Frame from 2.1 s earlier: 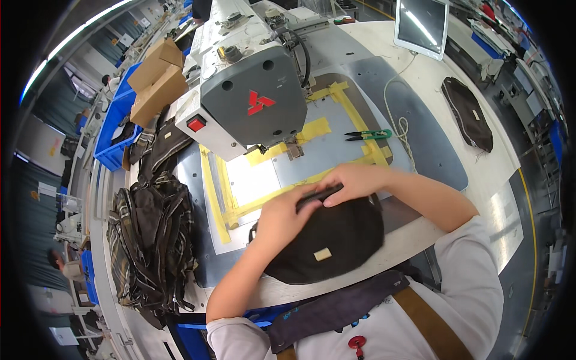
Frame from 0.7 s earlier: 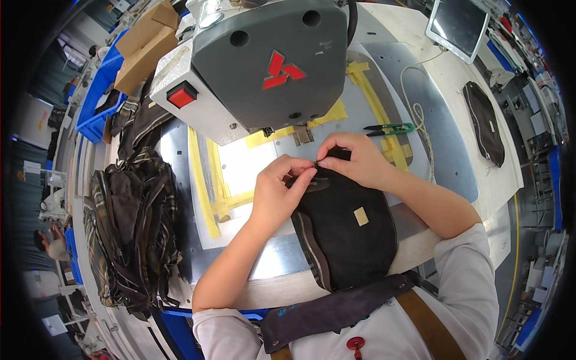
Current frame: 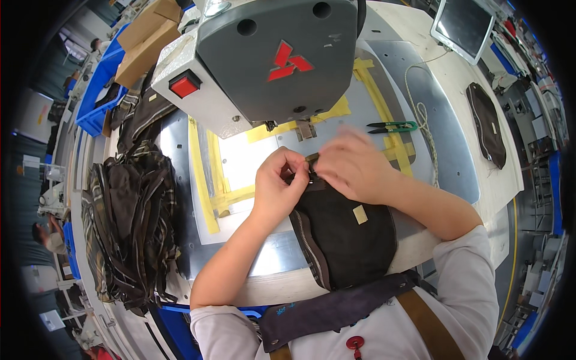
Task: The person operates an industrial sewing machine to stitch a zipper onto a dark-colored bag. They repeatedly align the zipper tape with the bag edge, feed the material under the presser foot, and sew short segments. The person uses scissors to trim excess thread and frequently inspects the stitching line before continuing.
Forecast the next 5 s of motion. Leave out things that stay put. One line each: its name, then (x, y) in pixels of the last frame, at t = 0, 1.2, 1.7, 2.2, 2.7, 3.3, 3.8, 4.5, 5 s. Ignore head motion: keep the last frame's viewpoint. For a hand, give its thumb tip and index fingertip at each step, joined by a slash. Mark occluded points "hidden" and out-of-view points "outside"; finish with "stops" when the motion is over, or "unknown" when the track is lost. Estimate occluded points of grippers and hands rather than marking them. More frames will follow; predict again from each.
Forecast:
left hand: (305, 166)/(303, 168) (310, 177)/(314, 170) (317, 182)/(322, 179) (310, 177)/(305, 169) (309, 181)/(308, 176) (310, 177)/(310, 167) (310, 168)/(309, 165) (315, 172)/(315, 168) (311, 179)/(305, 174)
right hand: (325, 177)/(323, 171) (327, 164)/(323, 152) (324, 167)/(327, 161) (323, 173)/(324, 169) (327, 170)/(333, 165) (323, 176)/(325, 167) (321, 171)/(319, 161) (329, 165)/(333, 159) (332, 183)/(334, 180)

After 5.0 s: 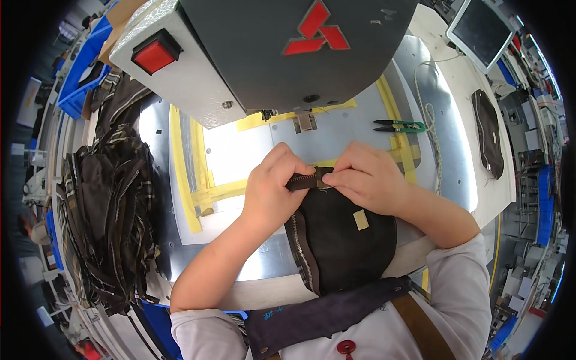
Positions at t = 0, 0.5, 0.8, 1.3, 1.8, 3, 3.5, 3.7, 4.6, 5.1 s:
dark zippered bag with gold label: (342, 230) (341, 230) (341, 231) (338, 231) (337, 230) (338, 228) (334, 207) (334, 195) stops
left hand: (307, 176)/(303, 171) (308, 177)/(315, 167) (314, 178)/(307, 173) (316, 180)/(304, 176) (315, 180)/(301, 178) (313, 169)/(306, 172) (293, 129)/(287, 129) (290, 122)/(285, 121) (283, 136)/(297, 129) (284, 142)/(300, 131)
right hand: (333, 183)/(335, 181) (339, 187)/(335, 185) (325, 174)/(329, 164) (323, 172)/(324, 165) (322, 168)/(322, 162) (324, 160)/(328, 156) (316, 125)/(322, 121) (315, 116)/(319, 115) (313, 117)/(318, 118) (315, 115)/(319, 110)

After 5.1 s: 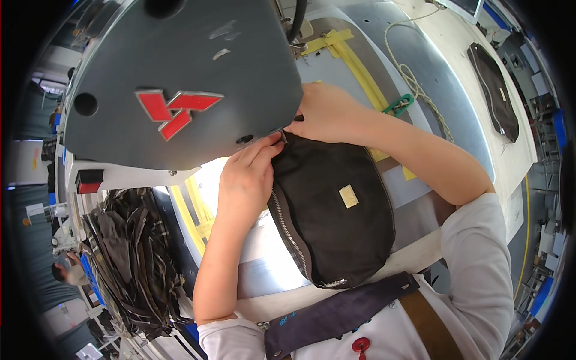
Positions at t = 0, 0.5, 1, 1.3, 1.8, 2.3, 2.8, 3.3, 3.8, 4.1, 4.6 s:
left hand: (266, 161)/(278, 146) (285, 162)/(289, 140) (288, 166)/(288, 140) (281, 171)/(283, 144) (282, 169)/(282, 145) (283, 169)/(281, 146) (284, 170)/(282, 144) (280, 164)/(276, 136) (281, 164)/(277, 136) (284, 174)/(281, 145) (284, 172)/(281, 145)
right hand: (292, 123)/(296, 116) (286, 128)/(290, 120) (304, 133)/(299, 126) (310, 143)/(304, 134) (314, 147)/(297, 132) (311, 144)/(303, 131) (311, 140)/(304, 130) (309, 132)/(300, 122) (309, 133)/(296, 120) (312, 145)/(299, 131) (311, 142)/(299, 127)

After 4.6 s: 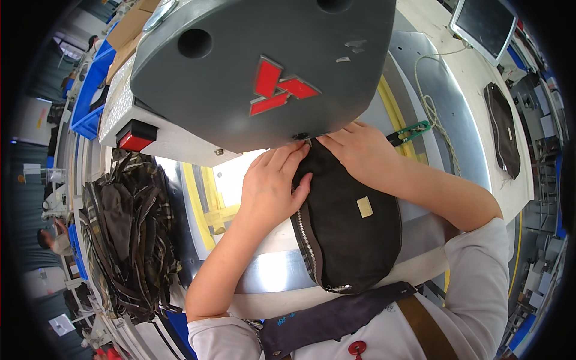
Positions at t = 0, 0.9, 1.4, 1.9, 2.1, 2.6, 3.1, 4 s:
dark zippered bag with gold label: (347, 215) (346, 209) (350, 209) (358, 266) (361, 266) (355, 267) (355, 268) (364, 270)
green thread snips: (408, 133) (408, 133) (408, 133) (408, 133) (409, 134) (351, 177) (349, 181) (368, 179)
left hand: (305, 176)/(307, 150) (303, 168)/(303, 142) (310, 168)/(311, 140) (326, 231)/(323, 219) (332, 228)/(334, 216) (329, 233)/(333, 221) (330, 233)/(333, 225) (324, 228)/(319, 231)
right hand: (335, 151)/(326, 136) (337, 144)/(328, 131) (340, 146)/(329, 132) (381, 179)/(373, 171) (405, 140)/(403, 130) (349, 190)/(353, 175) (347, 189)/(352, 176) (361, 234)/(353, 234)

